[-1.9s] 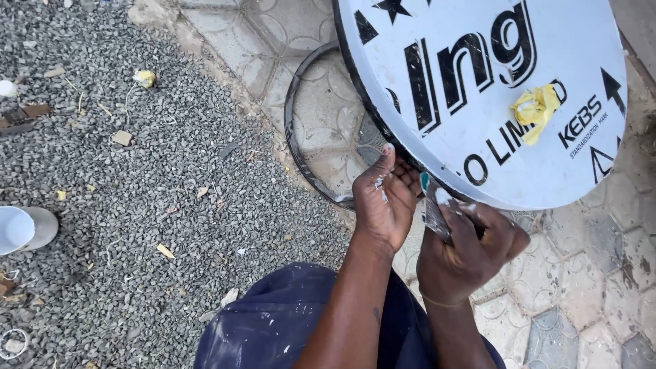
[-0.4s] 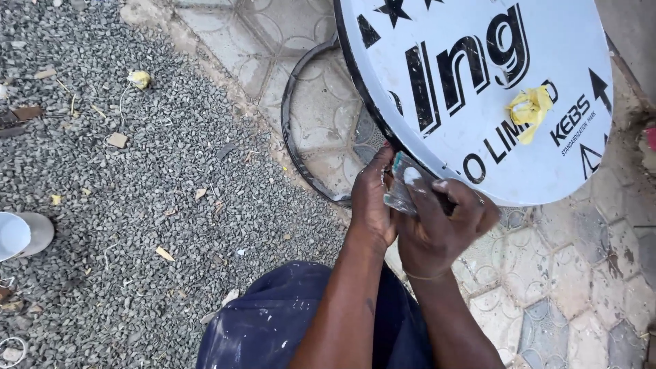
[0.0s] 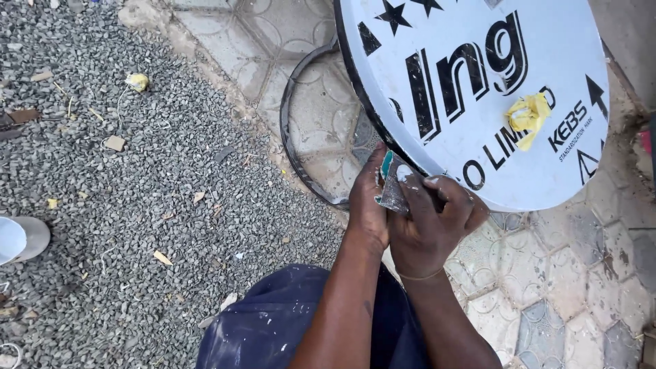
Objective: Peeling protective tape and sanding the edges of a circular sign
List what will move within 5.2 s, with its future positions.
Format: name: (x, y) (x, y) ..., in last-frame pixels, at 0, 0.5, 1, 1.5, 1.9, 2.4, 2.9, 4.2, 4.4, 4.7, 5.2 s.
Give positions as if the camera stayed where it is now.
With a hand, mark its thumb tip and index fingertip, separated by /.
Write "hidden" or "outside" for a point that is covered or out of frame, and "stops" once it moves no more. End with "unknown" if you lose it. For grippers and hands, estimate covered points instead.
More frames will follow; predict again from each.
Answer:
folded dark sandpaper with teal backing: (398, 187) (434, 239) (391, 182) (383, 172) (381, 197) (391, 209) (388, 196) (382, 191) (386, 197) (388, 197) (381, 190)
left hand: (382, 145)/(404, 144) (386, 147)/(400, 143) (365, 151)/(395, 151) (372, 152)/(398, 151) (368, 150)/(395, 146) (369, 157)/(398, 153) (365, 152)/(395, 147) (361, 141)/(391, 141) (366, 149)/(392, 151) (367, 145)/(389, 149) (367, 148)/(391, 145)
right hand: (425, 187)/(405, 178) (411, 254)/(450, 224) (398, 204)/(404, 177) (392, 196)/(389, 182) (365, 217)/(394, 193) (412, 189)/(401, 196) (391, 162)/(388, 186) (403, 165)/(397, 188) (405, 160)/(396, 186) (409, 160)/(401, 184) (401, 162)/(397, 173)

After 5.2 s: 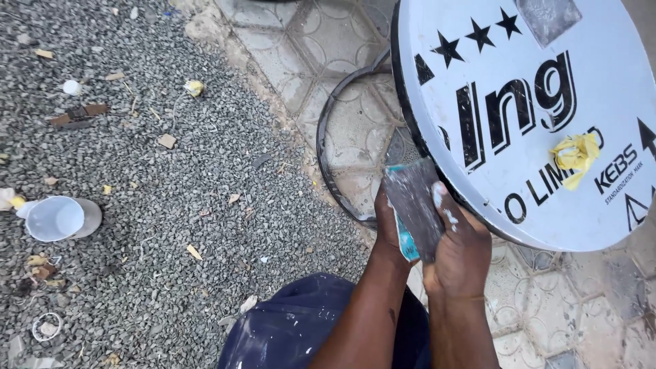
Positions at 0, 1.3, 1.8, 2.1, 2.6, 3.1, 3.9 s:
folded dark sandpaper with teal backing: (414, 209) (413, 293) (377, 114) (395, 85) (383, 147) (393, 136) (395, 155)
left hand: (402, 167)/(427, 167) (428, 268)/(408, 265) (388, 111)/(367, 108) (401, 85)/(385, 81) (379, 134)/(360, 143) (391, 111)/(383, 125) (392, 120)/(392, 151)
right hand: (437, 184)/(432, 194) (541, 131)/(528, 129) outside outside outside outside outside

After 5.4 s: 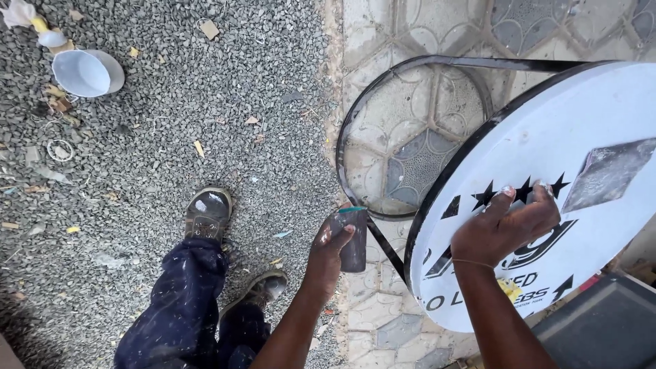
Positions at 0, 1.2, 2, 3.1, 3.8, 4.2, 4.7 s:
folded dark sandpaper with teal backing: (353, 238) (369, 315) (390, 314) (391, 300) (402, 288) (392, 308) (394, 293)
left hand: (351, 228)/(345, 210) (372, 311)/(369, 287) (396, 321)/(394, 302) (395, 287)/(385, 294) (397, 288)/(384, 260) (395, 296)/(391, 303) (396, 300)/(385, 279)
right hand: (516, 192)/(533, 186) (516, 188)/(541, 187) (464, 273)/(483, 253) (460, 277)/(480, 255) (458, 277)/(476, 255) stops

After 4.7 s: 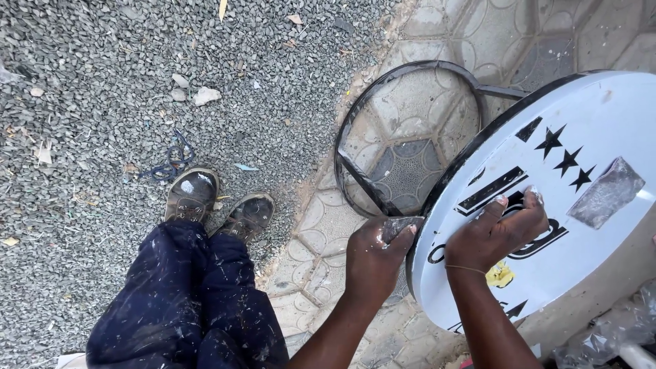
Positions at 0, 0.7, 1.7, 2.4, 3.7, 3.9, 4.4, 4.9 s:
folded dark sandpaper with teal backing: (402, 230) (403, 245) (410, 239) (392, 234) (397, 232) (401, 221) (399, 226) (403, 217)
left hand: (411, 229)/(388, 218) (410, 256)/(416, 224) (415, 256)/(406, 210) (401, 233)/(400, 219) (409, 227)/(399, 231) (412, 216)/(402, 221) (411, 221)/(401, 227) (415, 211)/(404, 215)

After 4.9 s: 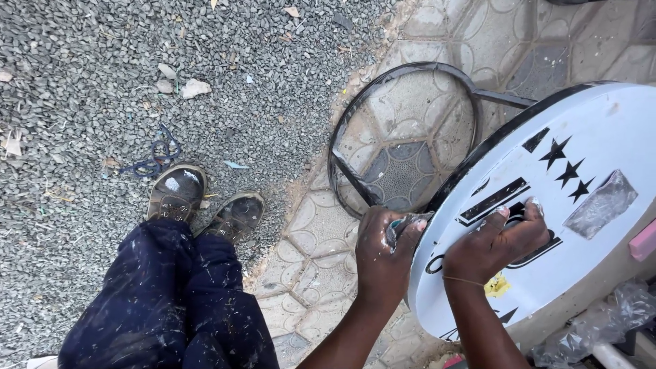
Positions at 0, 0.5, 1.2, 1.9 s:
folded dark sandpaper with teal backing: (404, 229) (396, 245) (391, 256) (391, 256)
left hand: (417, 223)/(405, 226) (411, 239)/(400, 244) (405, 250)/(394, 259) (408, 249)/(397, 258)

